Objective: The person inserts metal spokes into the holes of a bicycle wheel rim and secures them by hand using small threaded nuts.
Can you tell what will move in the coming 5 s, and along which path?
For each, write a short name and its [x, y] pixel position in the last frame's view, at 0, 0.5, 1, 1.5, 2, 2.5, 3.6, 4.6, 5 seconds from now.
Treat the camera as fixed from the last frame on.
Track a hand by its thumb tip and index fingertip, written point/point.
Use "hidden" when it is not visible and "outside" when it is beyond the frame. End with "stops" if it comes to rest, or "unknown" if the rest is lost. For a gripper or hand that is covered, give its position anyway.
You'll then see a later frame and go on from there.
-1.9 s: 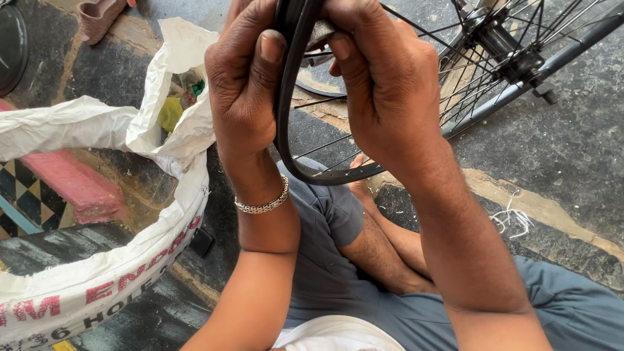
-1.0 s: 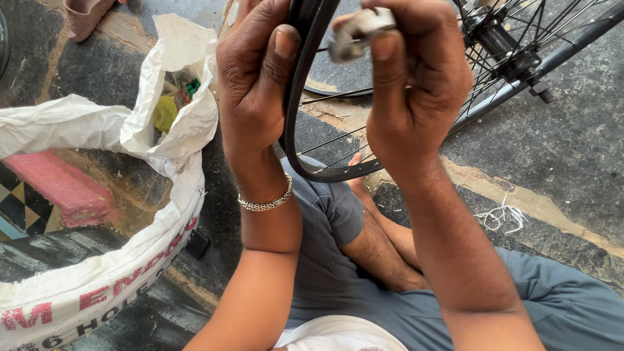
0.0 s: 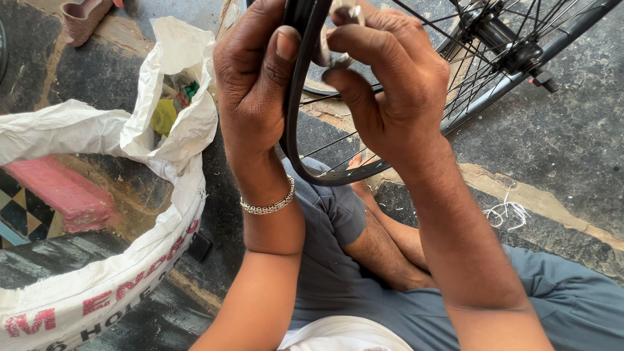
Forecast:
black spoked bicycle wheel: [491, 41] [486, 41] [485, 43] [499, 41] [494, 35] [498, 36] [495, 44] [504, 44] [511, 42]
round metal spoke wrench: [336, 39] [334, 44] [327, 48] [345, 59] [334, 51] [335, 50] [338, 57] [350, 59] [345, 52]
left hand: [287, 35]/outside [291, 41]/[296, 6] [289, 45]/[292, 7] [308, 50]/[306, 9] [296, 48]/outside [295, 47]/[293, 0] [309, 54]/[308, 8] [314, 56]/[313, 9] [312, 55]/[314, 1]
right hand: [318, 75]/[333, 35] [325, 70]/[332, 42] [322, 77]/[326, 55] [333, 49]/[357, 4] [310, 74]/[337, 13] [348, 81]/[363, 68] [327, 79]/[350, 57] [331, 73]/[366, 60] [325, 90]/[353, 26]

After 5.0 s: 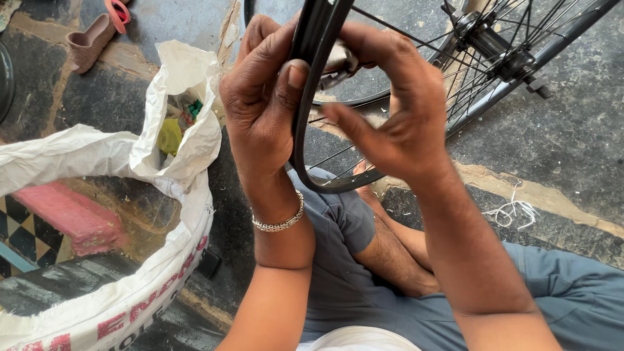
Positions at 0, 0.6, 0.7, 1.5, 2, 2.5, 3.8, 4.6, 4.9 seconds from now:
black spoked bicycle wheel: [489, 47] [481, 48] [468, 50] [463, 57] [474, 56] [469, 57] [482, 57] [524, 17] [511, 21]
round metal spoke wrench: [336, 65] [333, 78] [329, 74] [317, 78] [319, 83] [317, 77] [320, 74] hidden hidden
left hand: [305, 70]/[305, 21] [305, 70]/[303, 28] [301, 74]/[298, 31] [288, 76]/[288, 34] [284, 72]/[285, 34] [280, 73]/[282, 36] [282, 68]/[287, 29] [377, 99]/[370, 73] [385, 106]/[378, 75]
right hand: [319, 101]/[341, 41] [311, 92]/[336, 28] [309, 107]/[332, 39] [305, 114]/[329, 49] [308, 68]/[337, 39] [299, 92]/[330, 69] [311, 106]/[325, 87] [302, 88]/[311, 69] [415, 98]/[432, 81]

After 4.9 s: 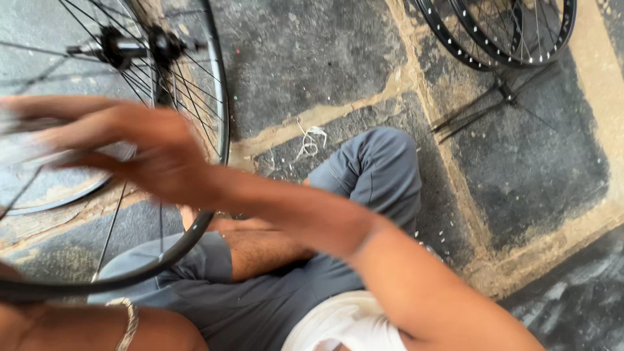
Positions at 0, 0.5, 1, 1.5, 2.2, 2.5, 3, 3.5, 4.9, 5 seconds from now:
black spoked bicycle wheel: [127, 54] [106, 125] [148, 77] [171, 40] [181, 32] [183, 28] [164, 42] [157, 55] [174, 52] [170, 63]
left hand: [103, 174]/[65, 159] [113, 163]/[56, 136] [247, 76]/[157, 34] [196, 78]/[188, 84] [195, 66]/[179, 66] [195, 63]/[187, 69] [195, 53]/[204, 77] [195, 89]/[225, 91] [223, 126]/[222, 104] [225, 113]/[239, 97]
right hand: [82, 161]/[60, 145] [407, 132]/[412, 126] [330, 147]/[341, 108] [276, 131]/[304, 107] [301, 123]/[323, 111] [298, 125]/[319, 113] [287, 138]/[295, 133] [283, 150]/[275, 140] [282, 157]/[271, 151] [279, 161]/[271, 156]

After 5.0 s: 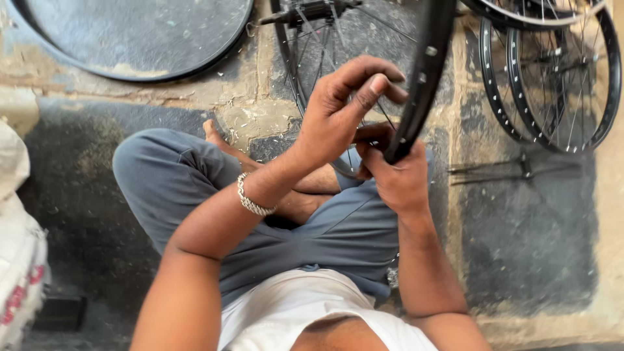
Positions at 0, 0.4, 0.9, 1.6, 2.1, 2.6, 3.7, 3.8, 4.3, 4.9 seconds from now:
black spoked bicycle wheel: [336, 29] [366, 79] [304, 81] [302, 58] [314, 40] [312, 39] [291, 31] [285, 32] [273, 31] [265, 32]
small silver spoke nut: hidden hidden hidden hidden [434, 242] [398, 183] hidden hidden hidden hidden
left hand: [385, 86]/[397, 81] [373, 100]/[383, 104] [285, 104]/[293, 103] [290, 92]/[309, 82] [339, 88]/[354, 93] [351, 97]/[366, 100] [354, 107]/[376, 108] [352, 110]/[377, 107] [341, 112]/[364, 113] [328, 125]/[353, 133]
right hand: [366, 147]/[362, 140] [403, 171]/[417, 138] [429, 213]/[433, 215] [407, 245]/[413, 245] [439, 243]/[435, 238] [407, 188]/[405, 182] [370, 126]/[377, 118] [373, 125]/[379, 119] [354, 127]/[365, 122] [333, 142]/[349, 140]

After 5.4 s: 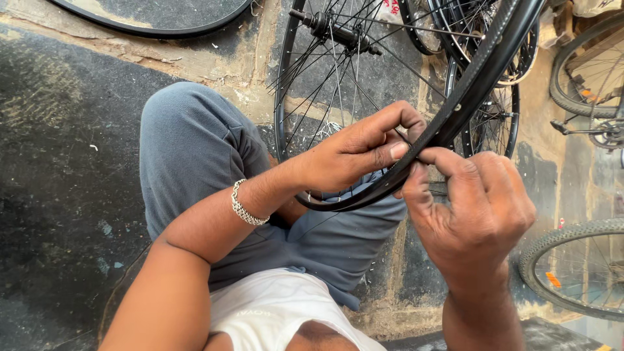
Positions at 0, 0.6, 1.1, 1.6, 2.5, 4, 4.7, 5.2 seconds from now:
black spoked bicycle wheel: [359, 49] [352, 44] [358, 48] [375, 51] [369, 51] [394, 61] stops
small silver spoke nut: hidden hidden hidden [416, 154] [418, 135] [434, 118] [428, 119] [431, 123]
small silver spoke nut: hidden hidden hidden hidden hidden hidden [384, 210] [418, 174]
left hand: [408, 148]/[423, 141] [410, 136]/[427, 141] [411, 138]/[422, 143] [415, 135]/[418, 147] [437, 66]/[448, 76] [394, 138]/[399, 145] stops
right hand: [421, 162]/[434, 158] [417, 160]/[440, 149] [418, 160]/[440, 156] [436, 173]/[455, 171] [398, 192]/[397, 162] [375, 216]/[365, 206] [383, 213]/[379, 201] [418, 178]/[428, 174]

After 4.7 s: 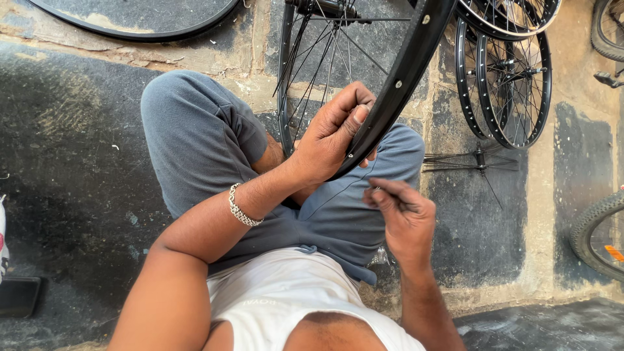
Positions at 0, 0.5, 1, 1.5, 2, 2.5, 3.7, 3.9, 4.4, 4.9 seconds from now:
black spoked bicycle wheel: [349, 29] [348, 27] [343, 26] [349, 28] [367, 31] [372, 39] [370, 39] [368, 39] [372, 34] [373, 33]
small silver spoke nut: [398, 85] [402, 89] [402, 89] [400, 88] [389, 93] [378, 97] [368, 104] stops
small silver spoke nut: [376, 190] [390, 146] [370, 140] hidden hidden hidden hidden hidden hidden hidden
left hand: [360, 109]/[373, 117] [365, 112]/[376, 120] [365, 113]/[374, 122] [365, 113]/[374, 121] [363, 130]/[374, 121] [350, 131]/[371, 112] [341, 132]/[360, 118] [340, 133]/[358, 117] [337, 131]/[354, 113] [338, 130]/[354, 111]
right hand: [375, 194]/[371, 182] [391, 150]/[401, 145] [363, 143]/[383, 135] [374, 138]/[384, 130] [374, 142]/[389, 135] [378, 143]/[383, 134] [366, 149]/[369, 136] [366, 148]/[367, 136] [372, 141]/[373, 126] [375, 142]/[380, 128]

